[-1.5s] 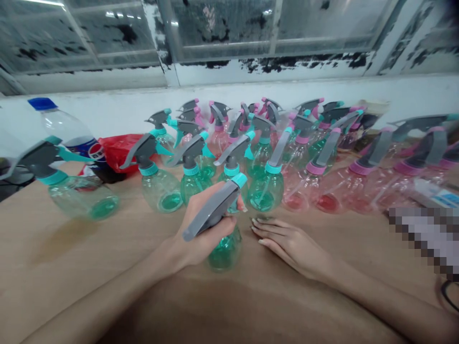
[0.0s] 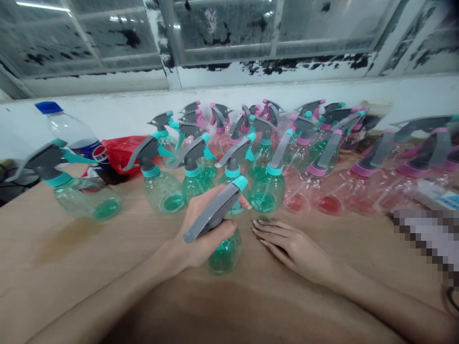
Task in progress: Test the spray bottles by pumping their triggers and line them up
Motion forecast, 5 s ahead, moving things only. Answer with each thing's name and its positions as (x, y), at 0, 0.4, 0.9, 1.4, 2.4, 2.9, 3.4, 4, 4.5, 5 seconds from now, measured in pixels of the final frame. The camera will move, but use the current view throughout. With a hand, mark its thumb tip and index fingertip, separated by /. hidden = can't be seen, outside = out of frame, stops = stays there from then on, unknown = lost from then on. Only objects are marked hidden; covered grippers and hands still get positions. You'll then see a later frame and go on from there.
left hand: (234, 222)/(244, 211) (230, 222)/(244, 207) (232, 217)/(245, 186) (232, 219)/(249, 194) (229, 217)/(243, 185) (228, 217)/(242, 187) (229, 222)/(238, 208) (230, 222)/(245, 198) (230, 222)/(241, 193) (232, 221)/(240, 202)

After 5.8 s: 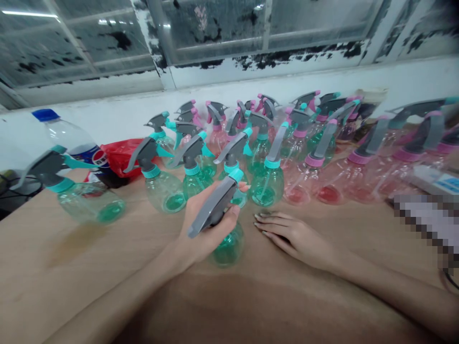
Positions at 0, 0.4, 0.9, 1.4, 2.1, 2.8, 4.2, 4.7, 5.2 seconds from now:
green spray bottle with grey trigger head: (224, 227) (221, 232) (172, 243) (126, 253) (116, 204) (121, 197) (119, 188) stops
green spray bottle with grey trigger head: (160, 181) (160, 181) (160, 181) (160, 181) (162, 191) (168, 188) (246, 249) (241, 233) (233, 227)
left hand: (237, 205)/(245, 187) (243, 216)/(240, 186) unknown
right hand: (268, 234)/(253, 229) (268, 235)/(253, 229) (267, 234)/(252, 230) (265, 239)/(253, 232) (150, 207)/(168, 173) (149, 199)/(165, 183) (238, 302)/(244, 241) (257, 274)/(250, 221) (266, 245)/(255, 230)

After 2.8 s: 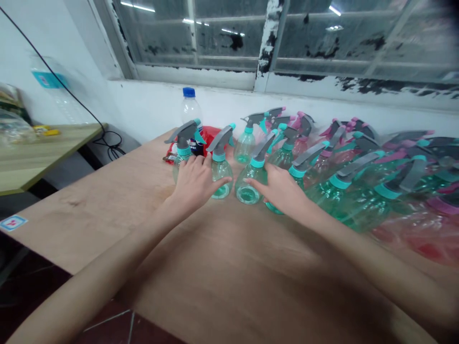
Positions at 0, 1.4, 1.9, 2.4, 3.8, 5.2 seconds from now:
green spray bottle with grey trigger head: (253, 174) (365, 261) (345, 243) (355, 234) (349, 232) (349, 230)
left hand: (229, 177)/(214, 161) (448, 267)/(419, 227) (402, 230)/(414, 215) (386, 222)/(398, 221) (387, 214)/(386, 204) (386, 217)/(389, 204)
right hand: (247, 178)/(256, 168) (375, 309)/(356, 251) (363, 290)/(347, 234) (354, 265)/(338, 245) stops

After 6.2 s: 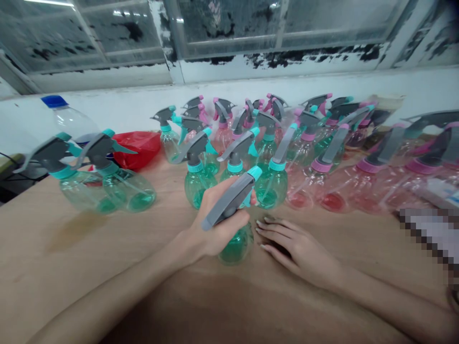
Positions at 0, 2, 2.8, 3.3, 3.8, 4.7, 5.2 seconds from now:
green spray bottle with grey trigger head: hidden (235, 222) (234, 222) (234, 223) (234, 223) (228, 251) (154, 230)
right hand: (267, 247)/(256, 233) (268, 247)/(254, 233) (267, 247)/(254, 234) (268, 246)/(255, 233) (267, 247)/(255, 233) (224, 301)/(229, 228) (148, 260)/(163, 218)

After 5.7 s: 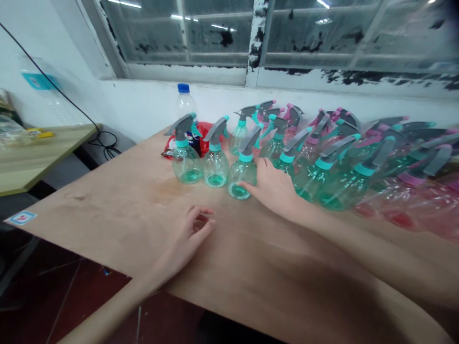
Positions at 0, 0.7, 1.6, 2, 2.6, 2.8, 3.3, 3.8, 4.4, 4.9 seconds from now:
green spray bottle with grey trigger head: (243, 169) (244, 164) (243, 157) stops
darker green spray bottle with grey trigger head: (284, 165) (284, 165) (283, 164) (306, 186) (359, 237) (365, 232) (361, 214) (350, 210) (346, 203) (344, 204)
left hand: (213, 218)/(214, 216) (219, 216)/(220, 216) (297, 164)/(270, 158) unknown
right hand: (240, 181)/(253, 164) (245, 179)/(254, 153) (375, 259)/(360, 246) (362, 251)/(350, 237) (350, 281)/(336, 218) (348, 275)/(334, 217) (347, 266)/(329, 228) (350, 253)/(332, 227) stops

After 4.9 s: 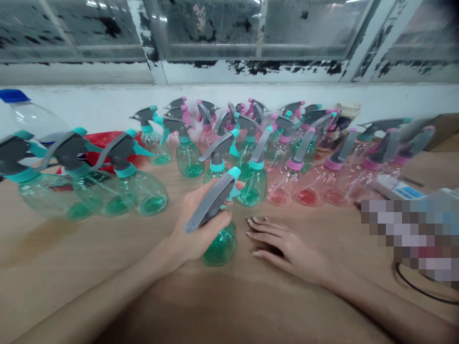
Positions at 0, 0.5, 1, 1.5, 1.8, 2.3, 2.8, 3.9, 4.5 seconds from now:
left hand: (227, 210)/(242, 188) (230, 209)/(239, 196) (230, 210)/(241, 192) (231, 210)/(241, 192) (227, 211)/(234, 205) (230, 210)/(241, 190) (233, 211)/(243, 189) (235, 212)/(246, 189) (235, 212)/(245, 192)

